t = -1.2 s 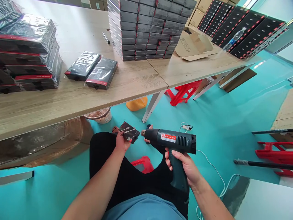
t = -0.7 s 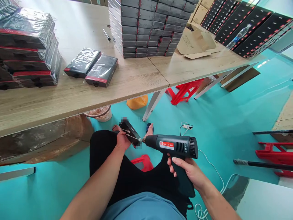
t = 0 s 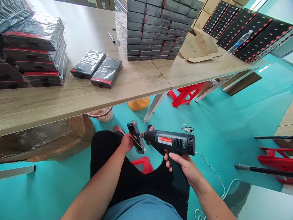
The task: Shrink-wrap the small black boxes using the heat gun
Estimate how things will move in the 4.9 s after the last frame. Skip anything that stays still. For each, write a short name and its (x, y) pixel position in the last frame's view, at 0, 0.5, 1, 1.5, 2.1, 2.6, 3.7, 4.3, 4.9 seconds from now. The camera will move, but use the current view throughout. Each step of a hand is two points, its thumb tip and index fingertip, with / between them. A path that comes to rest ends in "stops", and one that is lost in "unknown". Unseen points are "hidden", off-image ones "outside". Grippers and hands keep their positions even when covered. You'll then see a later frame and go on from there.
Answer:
black heat gun: (173, 144) (170, 130) (164, 149) (174, 147) (179, 140) (171, 135) (158, 146) (167, 149) (167, 153)
left hand: (133, 136)/(134, 132) (135, 138)/(136, 136) (134, 136)/(133, 135) (129, 128)/(133, 130) (133, 131)/(143, 132) (136, 130)/(144, 134) (135, 131)/(140, 133) (134, 130)/(142, 131) (127, 128)/(132, 128)
right hand: (169, 152)/(164, 151) (166, 138)/(163, 141) (165, 163)/(167, 164) (169, 159)/(169, 162) (178, 143)/(174, 144) (169, 144)/(166, 146) (156, 161)/(159, 163) (166, 161)/(168, 163) (166, 164)/(163, 167)

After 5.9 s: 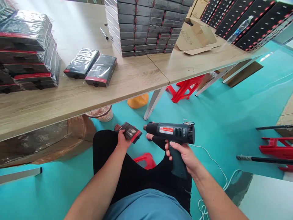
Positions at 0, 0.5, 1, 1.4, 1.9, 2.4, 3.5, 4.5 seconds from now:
black heat gun: (174, 134) (179, 142) (178, 143) (177, 148) (178, 138) (180, 137) (172, 134) (171, 135)
small black box in plastic film: (131, 132) (132, 132) (134, 132) (134, 133) (138, 137) (139, 134) stops
left hand: (126, 128)/(129, 125) (127, 130)/(127, 126) (129, 132)/(130, 128) (129, 131)/(130, 128) (135, 136)/(137, 132) (137, 135)/(139, 131) stops
right hand: (168, 141)/(165, 142) (178, 148)/(173, 149) (175, 153)/(172, 153) (173, 160)/(170, 159) (177, 147)/(172, 145) (179, 146)/(175, 145) (170, 141)/(168, 142) (164, 145)/(162, 145)

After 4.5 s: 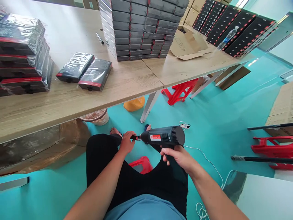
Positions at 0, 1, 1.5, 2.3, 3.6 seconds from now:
black heat gun: (165, 138) (163, 138) (168, 137) (158, 142) (162, 127)
small black box in plastic film: (135, 137) (132, 135) (134, 134) (129, 140) (132, 144)
left hand: (131, 140)/(135, 135) (131, 139)/(134, 133) (132, 138)/(133, 134) (125, 134)/(129, 131) (129, 132)/(137, 134)
right hand: (158, 149)/(156, 149) (158, 148)/(156, 148) (163, 144)/(162, 145) (156, 154)/(154, 155) (153, 136)/(153, 139)

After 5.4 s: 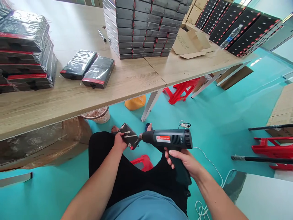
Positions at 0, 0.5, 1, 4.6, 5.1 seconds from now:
black heat gun: (170, 141) (156, 131) (170, 129) (186, 138) (177, 135)
small black box in plastic film: (130, 136) (131, 142) (134, 142) hidden hidden
small black box in plastic film: (99, 71) (99, 71) (99, 71) hidden (145, 139)
left hand: (125, 132)/(126, 130) (129, 132)/(133, 131) (131, 128)/(141, 131) unknown
right hand: (168, 152)/(164, 151) (155, 142)/(155, 144) (166, 136)/(164, 139) (186, 148)/(182, 147) (175, 145)/(174, 146)

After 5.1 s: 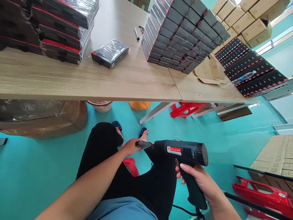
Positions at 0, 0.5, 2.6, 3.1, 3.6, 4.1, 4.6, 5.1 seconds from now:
black heat gun: (182, 153) (173, 152) (170, 168) (165, 153) (162, 161) (174, 162) (175, 151) (168, 154)
small black box in plastic film: (144, 144) (142, 147) (134, 143) (132, 144) (131, 144) (135, 141) (135, 145) hidden
left hand: (143, 148)/(142, 147) (144, 150)/(142, 149) (139, 137)/(134, 136) unknown
right hand: (180, 163)/(175, 162) (171, 162)/(167, 161) (169, 182)/(165, 179) (161, 163)/(159, 161) (161, 176)/(162, 178) (171, 171)/(165, 168) (173, 156)/(169, 156) (162, 166)/(158, 166)

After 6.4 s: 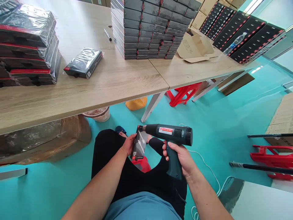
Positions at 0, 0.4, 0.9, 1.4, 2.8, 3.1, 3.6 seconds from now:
black heat gun: (171, 135) (166, 140) (166, 136) (170, 127) (171, 151) (165, 153) (167, 148)
small black box in plastic film: (139, 143) (140, 144) (138, 142) (139, 142) hidden (130, 136) (133, 136)
right hand: (168, 142)/(165, 144) (163, 152)/(160, 152) (161, 152)/(161, 155) (165, 138)/(164, 139) (169, 165)/(167, 168) (165, 165)/(162, 168) (163, 159)/(160, 160)

